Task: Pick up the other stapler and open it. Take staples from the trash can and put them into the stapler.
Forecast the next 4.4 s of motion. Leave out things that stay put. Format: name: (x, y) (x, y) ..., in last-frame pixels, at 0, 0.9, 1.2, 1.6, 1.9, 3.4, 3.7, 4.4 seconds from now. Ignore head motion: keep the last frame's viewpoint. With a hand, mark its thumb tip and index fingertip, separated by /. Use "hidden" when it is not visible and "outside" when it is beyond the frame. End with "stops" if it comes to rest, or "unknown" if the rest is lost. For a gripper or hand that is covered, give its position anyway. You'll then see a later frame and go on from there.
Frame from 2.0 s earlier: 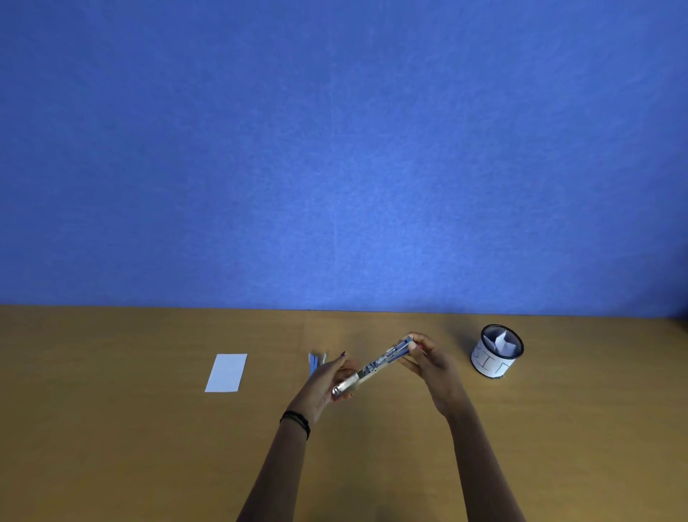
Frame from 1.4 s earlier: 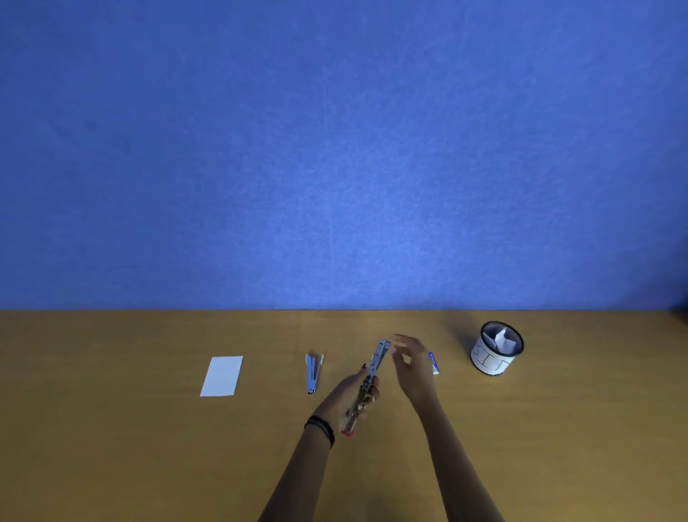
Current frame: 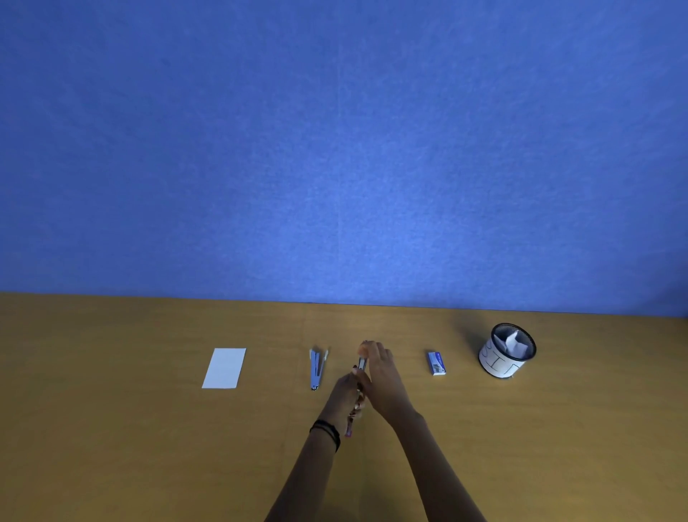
pink and silver stapler: (357, 396) (357, 377) (359, 377) (366, 369) (367, 359) (349, 358) (350, 365) (353, 366)
left hand: (358, 371)/(366, 388) (353, 359)/(370, 376) (367, 364)/(376, 373) (369, 364)/(380, 361) (364, 363)/(375, 354) (345, 361)/(350, 368) (345, 369)/(349, 376) (351, 366)/(358, 371)
right hand: (356, 367)/(357, 351) (361, 363)/(365, 345) (365, 364)/(368, 346) (379, 355)/(376, 347) (401, 352)/(390, 351) (449, 367)/(448, 362) (504, 349)/(506, 344) (506, 332)/(498, 321)

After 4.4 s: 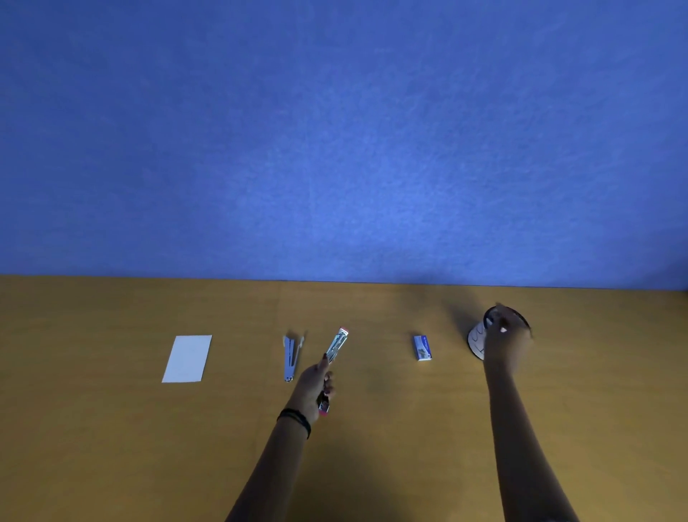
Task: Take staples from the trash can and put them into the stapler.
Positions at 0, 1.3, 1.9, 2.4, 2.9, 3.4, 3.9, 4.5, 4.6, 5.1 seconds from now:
pink and silver stapler: (330, 361) (349, 410) (349, 416) (348, 424) stops
small blue staple box: (423, 348) (423, 348) (423, 348) (423, 348) (419, 358) (372, 379) (350, 374) (344, 375) (345, 374) (339, 374)
left hand: (329, 359)/(337, 365) (350, 404)/(349, 394) (348, 399)/(357, 387) (350, 392)/(359, 391) (345, 377)/(350, 379) (369, 379)/(365, 356) (348, 378)/(339, 369) (339, 376)/(331, 373) (336, 377)/(331, 374) (331, 376)/(329, 371)
right hand: (503, 321)/(495, 308) (355, 371)/(359, 369) (378, 366)/(372, 357) (420, 365)/(413, 333) (421, 369)/(413, 351) (371, 394)/(365, 353) (350, 395)/(353, 357) (352, 397)/(356, 364) (353, 397)/(357, 366) (356, 401)/(353, 383)

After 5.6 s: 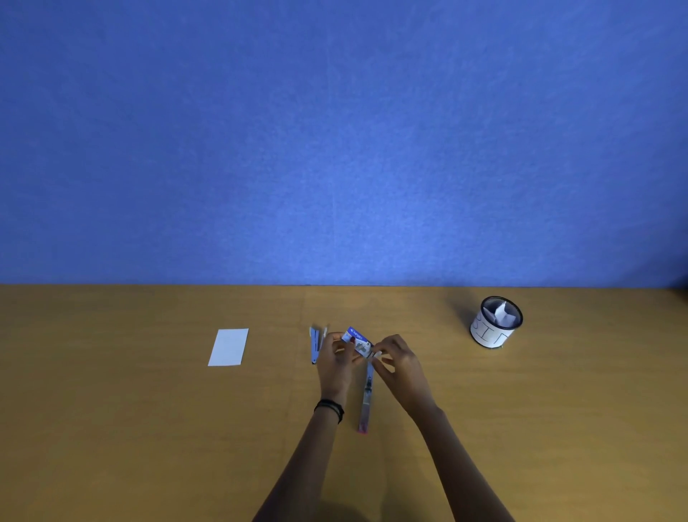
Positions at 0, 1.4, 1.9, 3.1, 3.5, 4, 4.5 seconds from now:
small blue staple box: (359, 342) (358, 352) (358, 355) stops
left hand: (352, 338)/(350, 338) (352, 351)/(349, 348) (352, 354)/(348, 351) (351, 354)/(349, 351) (349, 355)/(347, 351) stops
right hand: (373, 359)/(372, 353) (373, 366)/(367, 360) (375, 371)/(371, 368) (370, 360)/(361, 358) (377, 364)/(366, 362) (366, 372)/(364, 368) (371, 369)/(363, 370)

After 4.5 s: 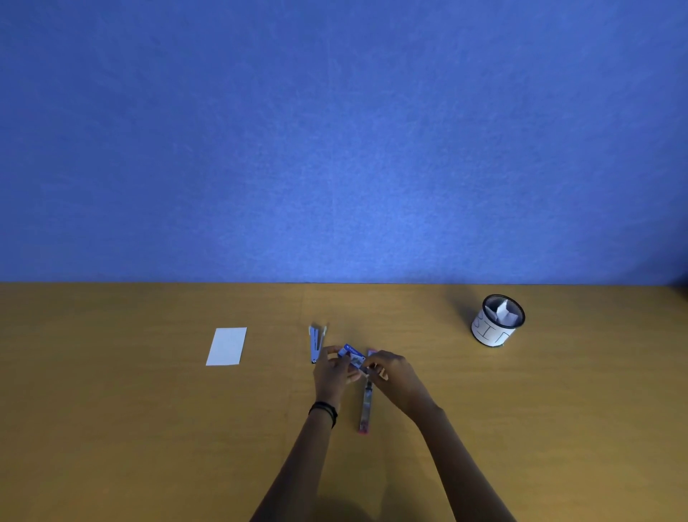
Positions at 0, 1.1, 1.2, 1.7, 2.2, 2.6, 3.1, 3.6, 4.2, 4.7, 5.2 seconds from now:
small blue staple box: (354, 356) (350, 361) (350, 362) (351, 357) (361, 355) (365, 352) (366, 344) (368, 338) (373, 340) (427, 337) (427, 337)
left hand: (349, 355)/(343, 350) (345, 363)/(342, 353) (345, 363)/(342, 352) (347, 361)/(342, 349) (357, 358)/(355, 349) (364, 354)/(361, 346) (368, 349)/(372, 343) (366, 343)/(373, 339) (375, 348)/(382, 344) (380, 372)/(370, 333) (370, 395)/(372, 353)
right hand: (372, 370)/(364, 371) (404, 421)/(395, 426) (405, 420)/(395, 420) (373, 386)/(377, 373) (373, 371)/(372, 350) (376, 368)/(381, 330) (374, 354)/(373, 342) (376, 348)/(374, 337) (382, 357)/(377, 338) (427, 347)/(431, 339) (425, 349)/(434, 338)

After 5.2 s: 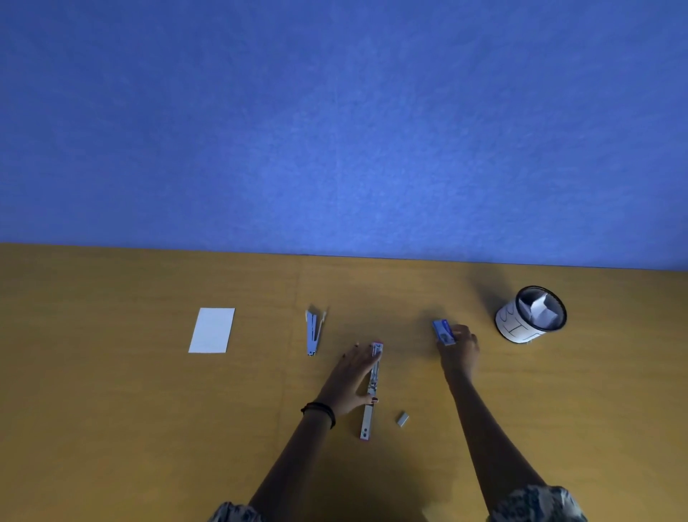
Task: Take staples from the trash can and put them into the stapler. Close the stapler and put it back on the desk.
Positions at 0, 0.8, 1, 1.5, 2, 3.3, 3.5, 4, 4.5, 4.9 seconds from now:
left hand: (373, 395)/(378, 347) (381, 387)/(370, 350) (374, 377)/(369, 352) (375, 382)/(371, 352) (377, 389)/(368, 349) (380, 395)/(369, 351) (380, 395)/(368, 351) (380, 396)/(371, 351) (378, 395)/(371, 351) (365, 360)/(370, 363)
right hand: (439, 344)/(451, 331) (438, 375)/(432, 361) (413, 409)/(405, 397) (406, 413)/(403, 408) (404, 396)/(400, 391) (379, 372)/(376, 370) (377, 372)/(375, 373) (378, 377)/(374, 378) (372, 404)/(372, 395) (381, 388)/(378, 386)

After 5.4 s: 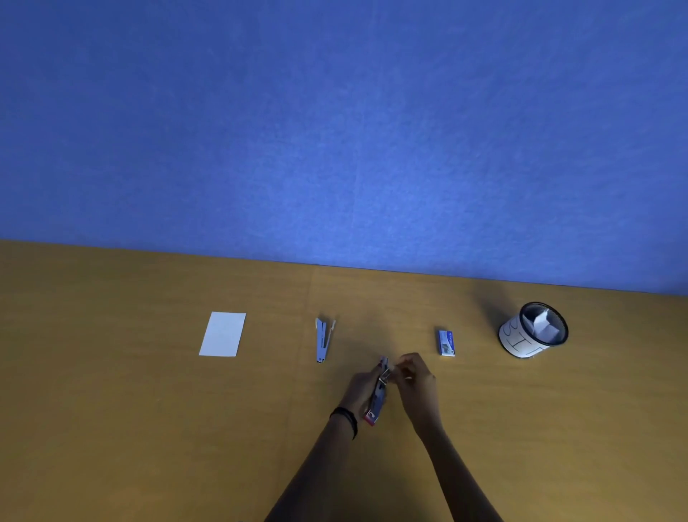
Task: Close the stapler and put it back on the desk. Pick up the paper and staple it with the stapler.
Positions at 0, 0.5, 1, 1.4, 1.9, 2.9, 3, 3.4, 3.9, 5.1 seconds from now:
pink and silver stapler: (380, 391) (382, 382) (379, 381) (361, 365) (362, 356) (385, 373) (379, 371) (382, 375) (382, 359) (415, 407)
folded white paper: (222, 334) (222, 334) (222, 334) (222, 334) (222, 334) (222, 334) (222, 334) (222, 334) (226, 332) (327, 367)
left hand: (388, 361)/(389, 386) (385, 359)/(391, 371) (382, 359)/(387, 372) (355, 343)/(363, 360) (359, 342)/(373, 352) (385, 376)/(390, 380) (381, 385)/(387, 385) (277, 332)/(267, 322) (235, 343)/(198, 332) (313, 365)/(316, 361)
right hand: (392, 368)/(396, 366) (394, 355)/(392, 355) (390, 358)/(387, 357) (376, 385)/(365, 362) (363, 373)/(360, 361) (382, 335)/(380, 344) (378, 334)/(376, 343) (383, 342)/(376, 350) (386, 339)/(380, 347) (413, 364)/(401, 375)

